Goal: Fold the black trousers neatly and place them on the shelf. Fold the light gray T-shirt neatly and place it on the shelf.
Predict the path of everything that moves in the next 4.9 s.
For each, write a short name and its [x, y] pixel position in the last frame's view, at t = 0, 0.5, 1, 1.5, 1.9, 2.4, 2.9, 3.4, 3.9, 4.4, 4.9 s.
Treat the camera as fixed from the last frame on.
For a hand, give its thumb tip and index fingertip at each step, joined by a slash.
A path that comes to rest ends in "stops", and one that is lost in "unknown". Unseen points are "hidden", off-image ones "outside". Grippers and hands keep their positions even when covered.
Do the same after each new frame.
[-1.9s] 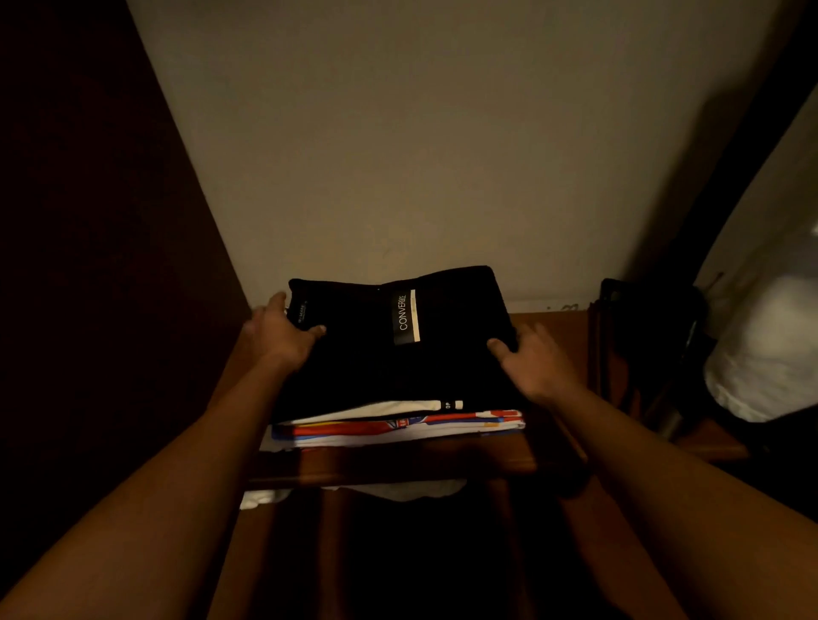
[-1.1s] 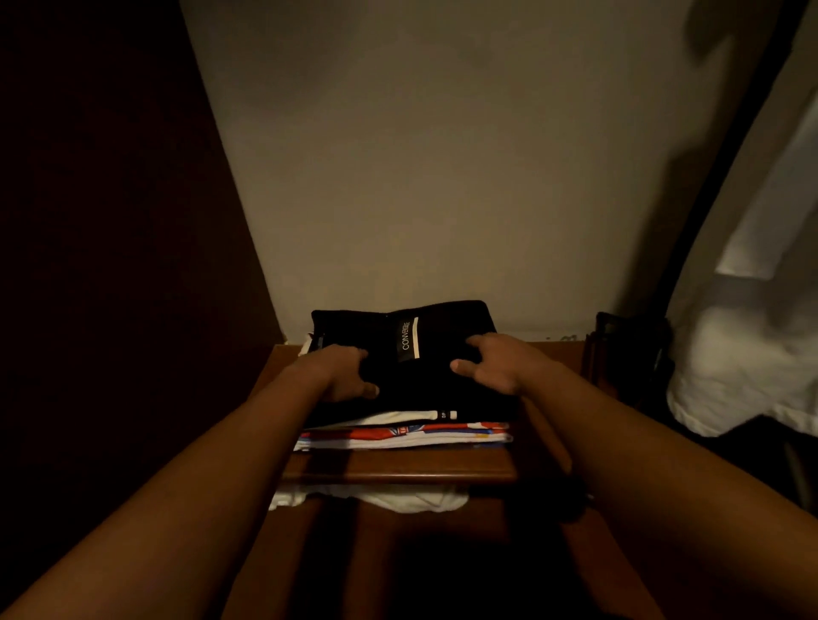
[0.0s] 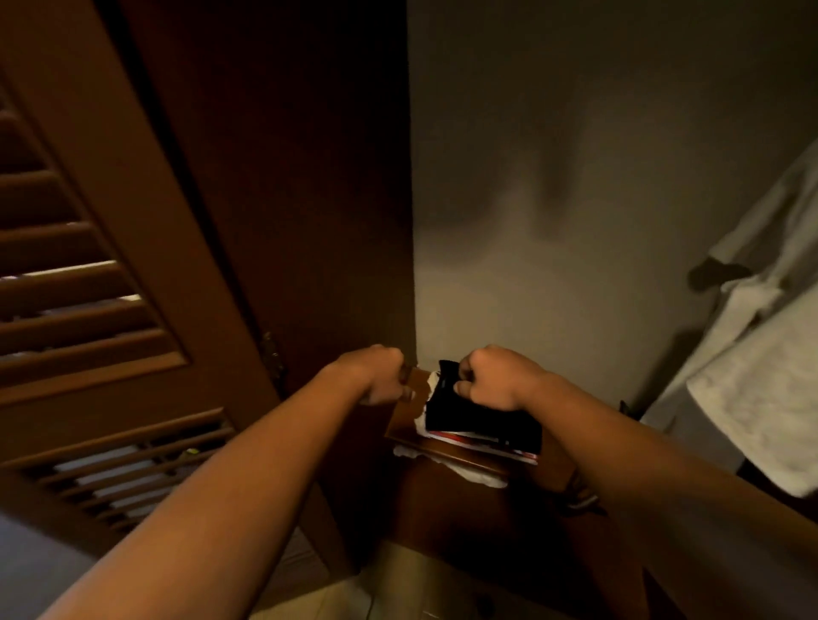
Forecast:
left hand: [414, 393]/[400, 379] [225, 585]/[224, 575] outside outside outside outside outside outside outside outside outside
right hand: [456, 385]/[470, 391] [308, 502]/[330, 503] outside outside outside outside outside outside outside outside outside

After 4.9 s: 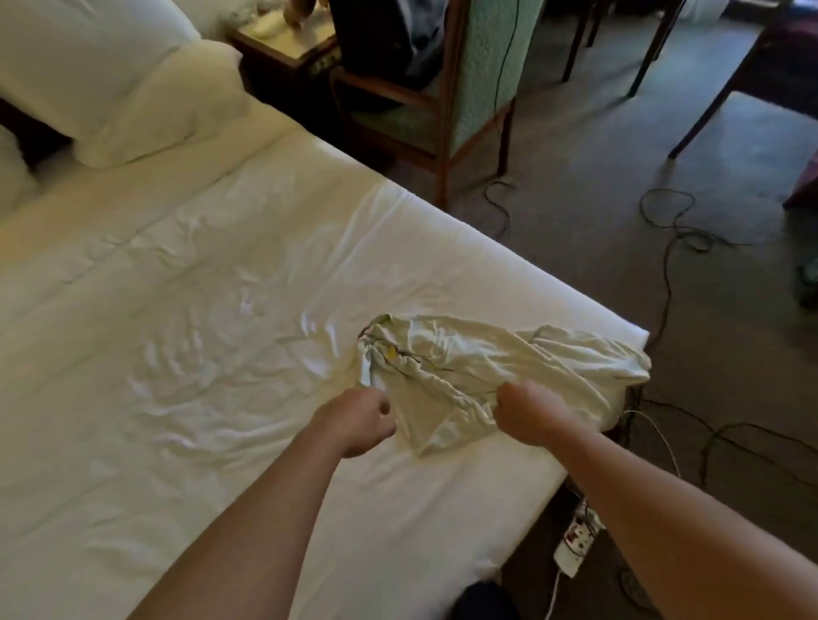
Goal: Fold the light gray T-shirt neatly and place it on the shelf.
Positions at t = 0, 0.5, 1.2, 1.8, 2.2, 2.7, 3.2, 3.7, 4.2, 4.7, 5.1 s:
light gray long-sleeved T-shirt with purple print: [492, 371] [492, 372] [447, 380] outside outside outside outside outside outside outside outside
left hand: [393, 425]/[384, 421] [377, 370]/[374, 367] [344, 379]/[337, 367] [83, 617]/outside outside outside outside outside outside outside outside
right hand: [504, 405]/[506, 411] [463, 366]/[457, 358] [392, 307]/[391, 309] outside outside outside outside outside outside outside outside

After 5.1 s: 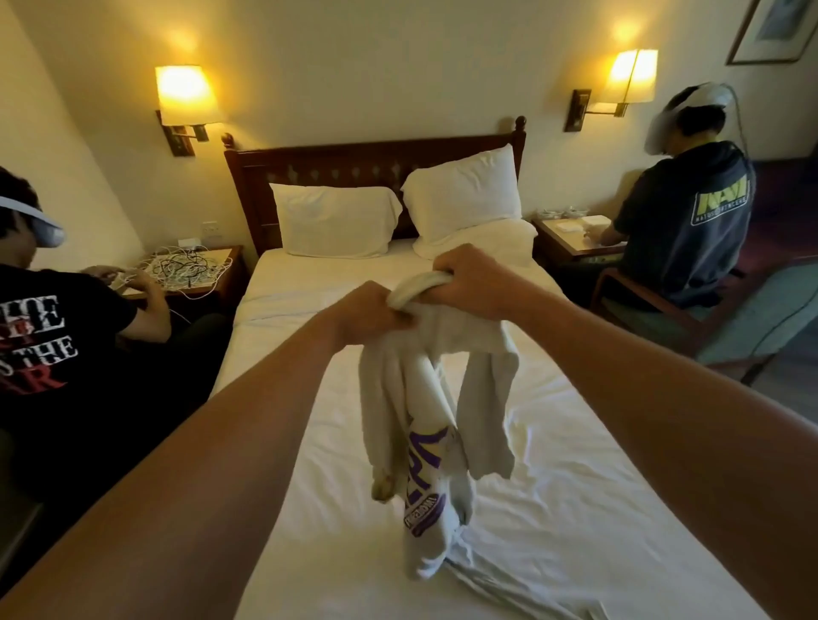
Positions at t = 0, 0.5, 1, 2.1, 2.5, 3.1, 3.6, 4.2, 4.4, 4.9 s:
light gray long-sleeved T-shirt with purple print: [428, 409] [376, 374] [368, 354] [456, 386] [426, 400] [413, 440] [439, 409] [390, 201] [385, 205] [416, 431]
left hand: [418, 322]/[405, 327] [364, 207]/[386, 217] [334, 176]/[348, 185] [395, 298]/[383, 299] [376, 275]/[379, 293] [306, 327]/[306, 338] [297, 307]/[308, 311] [301, 87]/[287, 86] [270, 91]/[280, 85] [331, 498]/[331, 495]
right hand: [416, 297]/[455, 294] [420, 300]/[421, 276] [401, 230]/[411, 244] [412, 243]/[426, 253] [479, 307]/[473, 310] [551, 353]/[546, 349] [524, 318]/[524, 321] [496, 139]/[490, 136] [496, 157]/[488, 157] [520, 463]/[511, 456]

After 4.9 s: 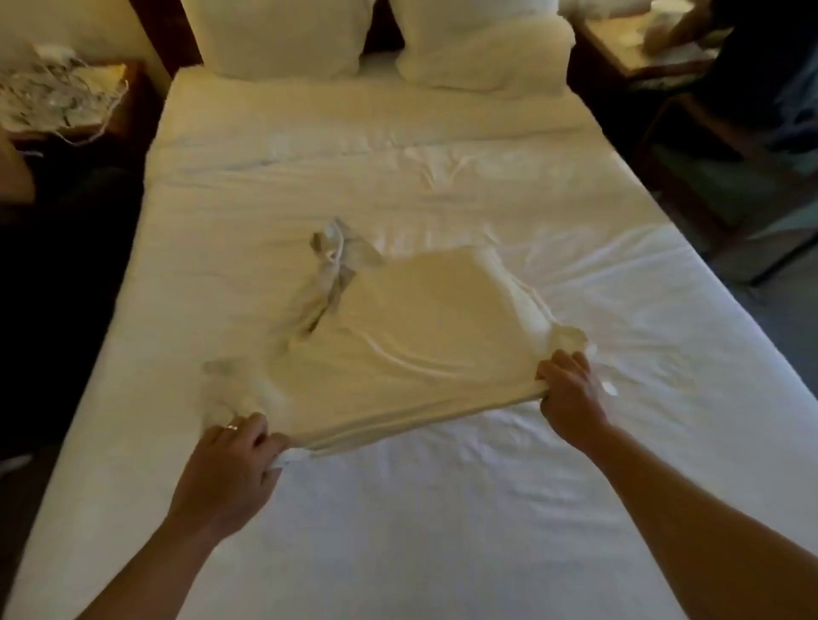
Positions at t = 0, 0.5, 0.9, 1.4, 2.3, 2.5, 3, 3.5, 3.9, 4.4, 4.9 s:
light gray long-sleeved T-shirt with purple print: [403, 345] [403, 426] [419, 425] [417, 431] [417, 432] [417, 432] [433, 425] [442, 403] [440, 406] [441, 416] [417, 432]
left hand: [272, 467]/[277, 455] [405, 602]/[409, 568] [446, 586]/[452, 573] [461, 602]/[458, 588] [505, 553]/[486, 563] [475, 452]/[466, 458] [454, 315]/[444, 308] [465, 285]/[460, 290] [485, 346]/[469, 325] [550, 563]/[531, 540] [446, 550]/[438, 524]
right hand: [557, 403]/[544, 391] [593, 570]/[591, 529] [640, 580]/[638, 582] [642, 578]/[632, 571] [619, 519]/[619, 520] [577, 431]/[575, 426] [520, 310]/[518, 297] [535, 285]/[543, 294] [556, 306]/[560, 322] [620, 541]/[630, 552] [569, 563]/[580, 542]

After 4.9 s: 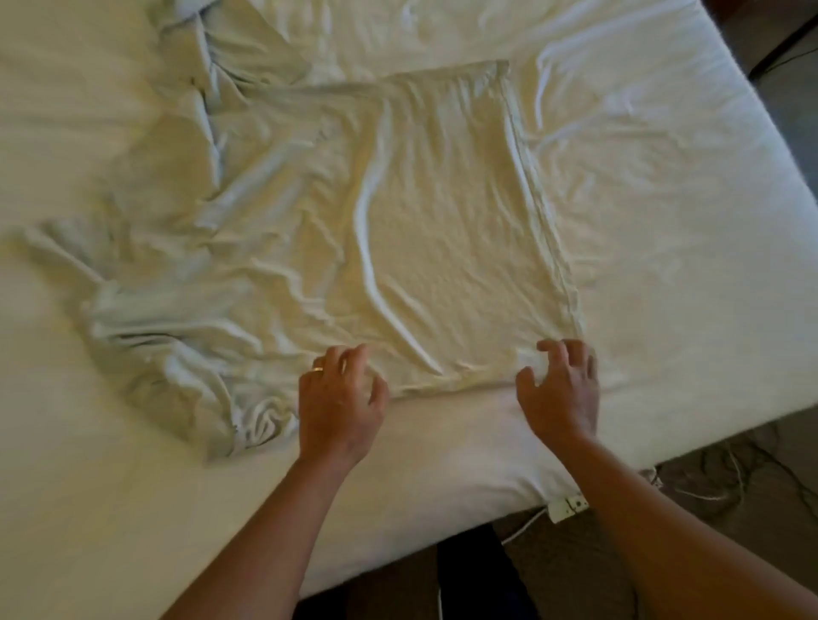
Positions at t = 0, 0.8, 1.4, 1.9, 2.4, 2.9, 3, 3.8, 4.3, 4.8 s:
light gray long-sleeved T-shirt with purple print: [326, 243] [291, 280] [224, 343] [258, 422] [293, 370] [296, 381] [291, 388] [300, 374] [304, 329] [273, 265]
left hand: [377, 379]/[367, 354] [159, 419]/[168, 402] outside outside outside [173, 549]/[190, 545] [145, 560]/[152, 572] [181, 565]/[181, 580] [146, 488]/[147, 496] [107, 318]/[136, 357]
right hand: [525, 374]/[537, 352] [306, 444]/[322, 389] [297, 469]/[318, 409] [310, 539]/[329, 493] [311, 530]/[311, 524] [270, 539]/[279, 552] [268, 543]/[278, 550] [324, 553]/[337, 563] [304, 512]/[326, 516] [204, 304]/[210, 311]

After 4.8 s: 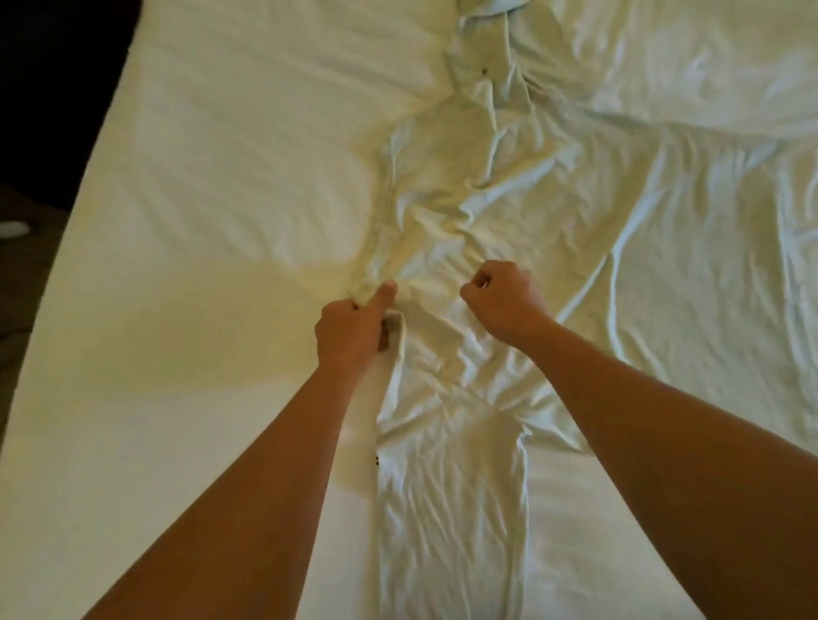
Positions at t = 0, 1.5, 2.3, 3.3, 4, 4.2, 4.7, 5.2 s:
light gray long-sleeved T-shirt with purple print: [562, 275] [513, 262] [568, 274] [617, 274] [636, 248] [629, 236] [591, 222] [581, 223]
left hand: [396, 274]/[387, 319] [353, 349]/[350, 373] [504, 449]/[495, 417] [487, 480]/[511, 463] [515, 388]/[537, 393] [521, 347]/[548, 349] [514, 269]/[531, 271] [520, 250]/[529, 251]
right hand: [470, 289]/[473, 298] [391, 188]/[378, 166] [653, 475]/[645, 429] [814, 511]/[796, 491] [796, 435]/[795, 438] [796, 385]/[787, 389] [776, 286]/[766, 292] [763, 270]/[745, 269]

